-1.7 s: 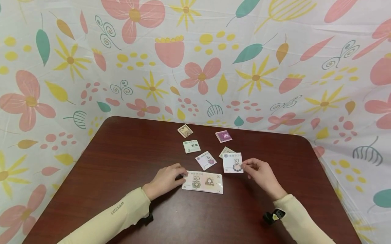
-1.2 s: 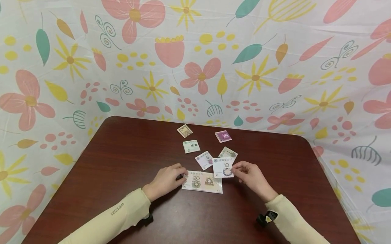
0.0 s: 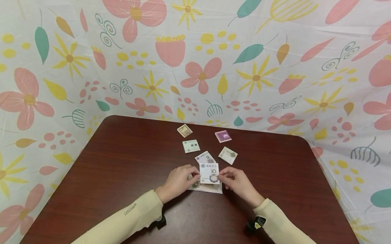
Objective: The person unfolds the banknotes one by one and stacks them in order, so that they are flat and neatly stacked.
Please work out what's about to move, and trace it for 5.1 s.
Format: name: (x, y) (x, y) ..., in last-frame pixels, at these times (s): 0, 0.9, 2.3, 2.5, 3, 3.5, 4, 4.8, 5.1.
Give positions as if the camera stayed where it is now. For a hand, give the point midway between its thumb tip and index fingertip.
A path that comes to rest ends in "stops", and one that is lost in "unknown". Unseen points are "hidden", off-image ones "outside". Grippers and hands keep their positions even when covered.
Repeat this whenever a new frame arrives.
blue and white 10 banknote: (210, 173) (209, 173) (209, 176) (209, 179) (210, 182) (207, 175) (209, 172) (205, 174) (204, 177)
left hand: (206, 176) (206, 175) (205, 177) (206, 178) (206, 181) (200, 175) (197, 174) (193, 173) (192, 175)
right hand: (224, 177) (223, 178) (228, 172) (228, 170) (228, 168) (232, 168) (233, 171) (229, 174) (227, 176)

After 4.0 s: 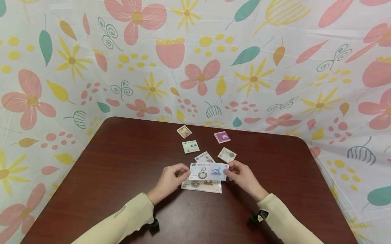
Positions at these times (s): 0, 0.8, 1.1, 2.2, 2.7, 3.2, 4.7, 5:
blue and white 10 banknote: (208, 171) (205, 173) (203, 176) (202, 179) stops
left hand: (197, 173) (192, 172) (192, 174) (190, 180) stops
right hand: (232, 171) (228, 173) (226, 175) (223, 181) (224, 180) (223, 181) (221, 162) (216, 157)

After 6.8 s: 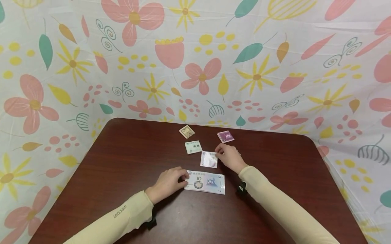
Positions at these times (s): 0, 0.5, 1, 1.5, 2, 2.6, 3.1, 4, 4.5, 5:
purple and white 5 banknote: (209, 159) (214, 160) (214, 165) (212, 173) (208, 177) (206, 177) (204, 177) (203, 174) (205, 176) (206, 178)
left hand: (194, 181) (194, 181) (194, 182) (197, 180) (202, 177) (202, 179) (202, 179) (201, 174) (202, 176) (203, 177)
right hand: (222, 153) (227, 154) (229, 159) (227, 167) (223, 172) (221, 172) (220, 172) (218, 169) (220, 164) (224, 166)

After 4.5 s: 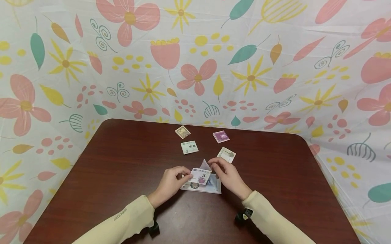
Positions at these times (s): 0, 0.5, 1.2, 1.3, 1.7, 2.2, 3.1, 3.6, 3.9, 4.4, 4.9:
left hand: (199, 176) (200, 177) (198, 177) (197, 176) (192, 173) (191, 169) (192, 181) stops
right hand: (216, 164) (220, 165) (218, 170) (218, 171) (223, 170) (225, 171) (223, 182) stops

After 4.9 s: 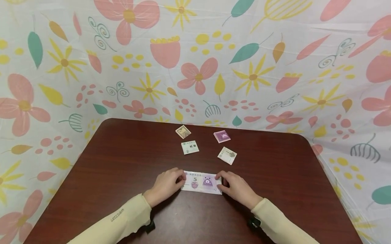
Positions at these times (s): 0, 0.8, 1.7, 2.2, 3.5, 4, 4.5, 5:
pale green 2 banknote: (190, 147) (190, 147) (191, 149) (191, 149) (189, 152) (188, 155) (194, 162) (199, 172)
left hand: (190, 181) (188, 147) (191, 147) (191, 147) (187, 148) (186, 150) (192, 156) (198, 163)

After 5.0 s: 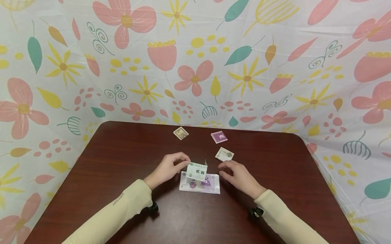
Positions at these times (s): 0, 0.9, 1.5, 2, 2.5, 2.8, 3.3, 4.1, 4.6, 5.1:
pale green 2 banknote: (197, 171) (201, 178) (202, 172) (201, 170) (201, 172) (199, 175) (199, 180) stops
left hand: (196, 163) (200, 168) (193, 165) (191, 161) (192, 168) (192, 171) (191, 176) stops
right hand: (226, 171) (218, 169) (224, 169) (225, 167) (223, 170) (222, 173) (220, 178) (220, 180) (219, 180) (223, 170)

